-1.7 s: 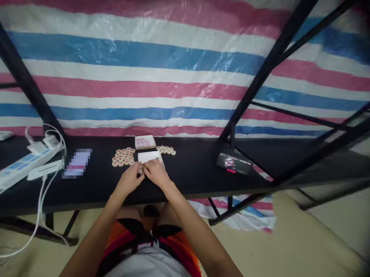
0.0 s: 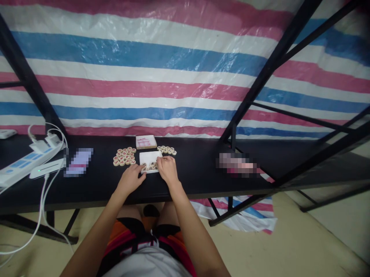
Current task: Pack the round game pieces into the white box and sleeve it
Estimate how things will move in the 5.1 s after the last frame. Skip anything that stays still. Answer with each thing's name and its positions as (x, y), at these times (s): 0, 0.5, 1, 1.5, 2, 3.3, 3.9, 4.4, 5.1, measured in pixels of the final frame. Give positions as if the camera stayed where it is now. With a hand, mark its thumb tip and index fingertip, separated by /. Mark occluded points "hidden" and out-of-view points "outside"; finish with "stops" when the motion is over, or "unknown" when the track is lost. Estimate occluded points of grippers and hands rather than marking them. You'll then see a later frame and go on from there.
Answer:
round wooden game piece: (175, 152) (175, 152) (175, 152) (175, 152) (175, 152) (175, 152) (175, 152) (174, 154) (151, 164)
right hand: (158, 159)/(157, 163) (153, 160)/(155, 162) (157, 159)/(158, 163) (159, 163)/(157, 163) (162, 164)/(159, 165) (155, 167)/(153, 167) (160, 163)/(152, 166) (176, 156)/(176, 155) (150, 165)/(151, 166)

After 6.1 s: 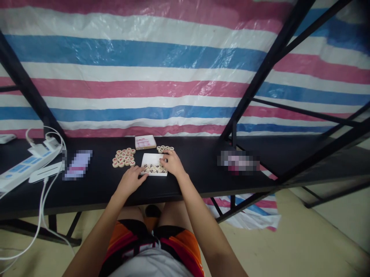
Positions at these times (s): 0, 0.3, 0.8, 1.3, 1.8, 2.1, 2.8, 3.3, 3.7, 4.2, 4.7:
round wooden game piece: hidden (172, 152) (169, 155) (152, 161) (154, 161) hidden hidden hidden hidden hidden hidden
round wooden game piece: hidden hidden hidden hidden hidden hidden (168, 151) (166, 154) (167, 153) (149, 162) hidden
right hand: (161, 159)/(161, 163) (172, 154)/(169, 151) (171, 156)/(169, 154) (152, 161)/(150, 163) (154, 159)/(155, 163) (158, 155)/(156, 158) (170, 155)/(166, 153) (164, 155)/(165, 155) (163, 154)/(164, 152) (150, 161)/(148, 162) (166, 153)/(164, 149)

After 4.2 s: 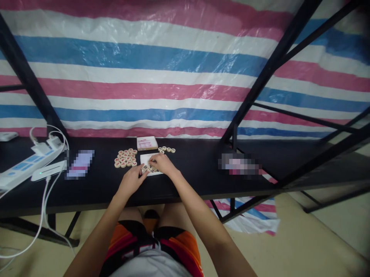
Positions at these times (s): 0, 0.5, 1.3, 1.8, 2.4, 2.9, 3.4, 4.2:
round wooden game piece: (173, 150) (173, 150) (172, 153) (146, 160) (145, 162) hidden hidden hidden
right hand: (151, 162)/(149, 163) (167, 154)/(165, 150) (173, 155)/(171, 152) (147, 161)/(145, 160) (144, 163)/(142, 164) (168, 157)/(161, 150) (166, 155)/(165, 154) (158, 157)/(156, 157)

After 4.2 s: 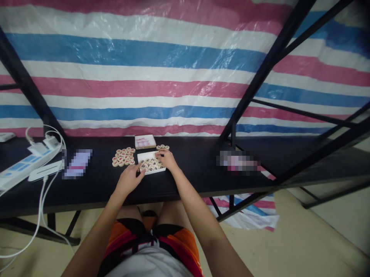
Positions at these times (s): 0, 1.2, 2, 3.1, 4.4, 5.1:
round wooden game piece: (167, 147) (167, 149) (152, 157) hidden hidden hidden
round wooden game piece: (163, 146) (163, 146) (163, 146) (163, 146) (150, 157) (148, 157)
right hand: (157, 155)/(155, 156) (168, 152)/(167, 149) (152, 157)/(150, 157) (169, 155)/(163, 148) (149, 157)/(148, 156) (148, 158)/(147, 157)

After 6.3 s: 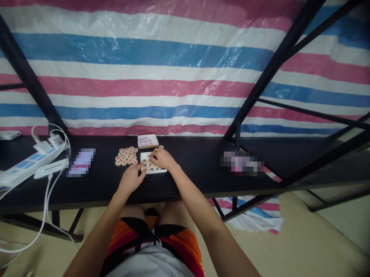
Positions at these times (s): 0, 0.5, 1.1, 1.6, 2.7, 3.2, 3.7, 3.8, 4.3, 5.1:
folded white sheet with pink print: (147, 140) (147, 140) (147, 140) (147, 140) (147, 140) (147, 140) (150, 140) (149, 140) (147, 133) (152, 158)
round wooden game piece: (161, 147) (162, 148) (163, 149) (146, 155) hidden hidden hidden hidden hidden hidden
left hand: (145, 169)/(144, 163) (145, 169)/(144, 163) (145, 169)/(145, 163) (145, 169)/(145, 164) (136, 167)/(135, 163) (143, 154)/(144, 151) (146, 140)/(147, 138) (146, 142)/(145, 140) (148, 133)/(147, 132) (154, 164)/(153, 160)
right hand: (152, 157)/(152, 158) (157, 149)/(154, 151) (164, 151)/(162, 149) (146, 156)/(145, 154) (163, 155)/(161, 153) (163, 155)/(161, 154) (163, 155)/(160, 154) (162, 155)/(159, 154) (162, 155)/(160, 152) (160, 155)/(161, 149)

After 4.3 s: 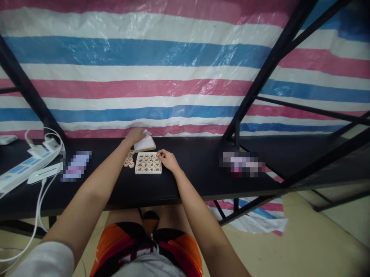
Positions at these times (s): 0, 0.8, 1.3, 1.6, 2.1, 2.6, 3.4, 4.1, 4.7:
folded white sheet with pink print: (145, 135) (149, 160) stops
round wooden game piece: hidden hidden hidden hidden (131, 161) (132, 163) (141, 168) stops
left hand: (146, 135)/(144, 134) (151, 166)/(150, 162) (153, 169)/(152, 167) (138, 163)/(138, 162) (133, 168)/(135, 166) (133, 169)/(136, 169) (141, 169)/(144, 170) (126, 166)/(125, 166) (117, 166)/(117, 163)

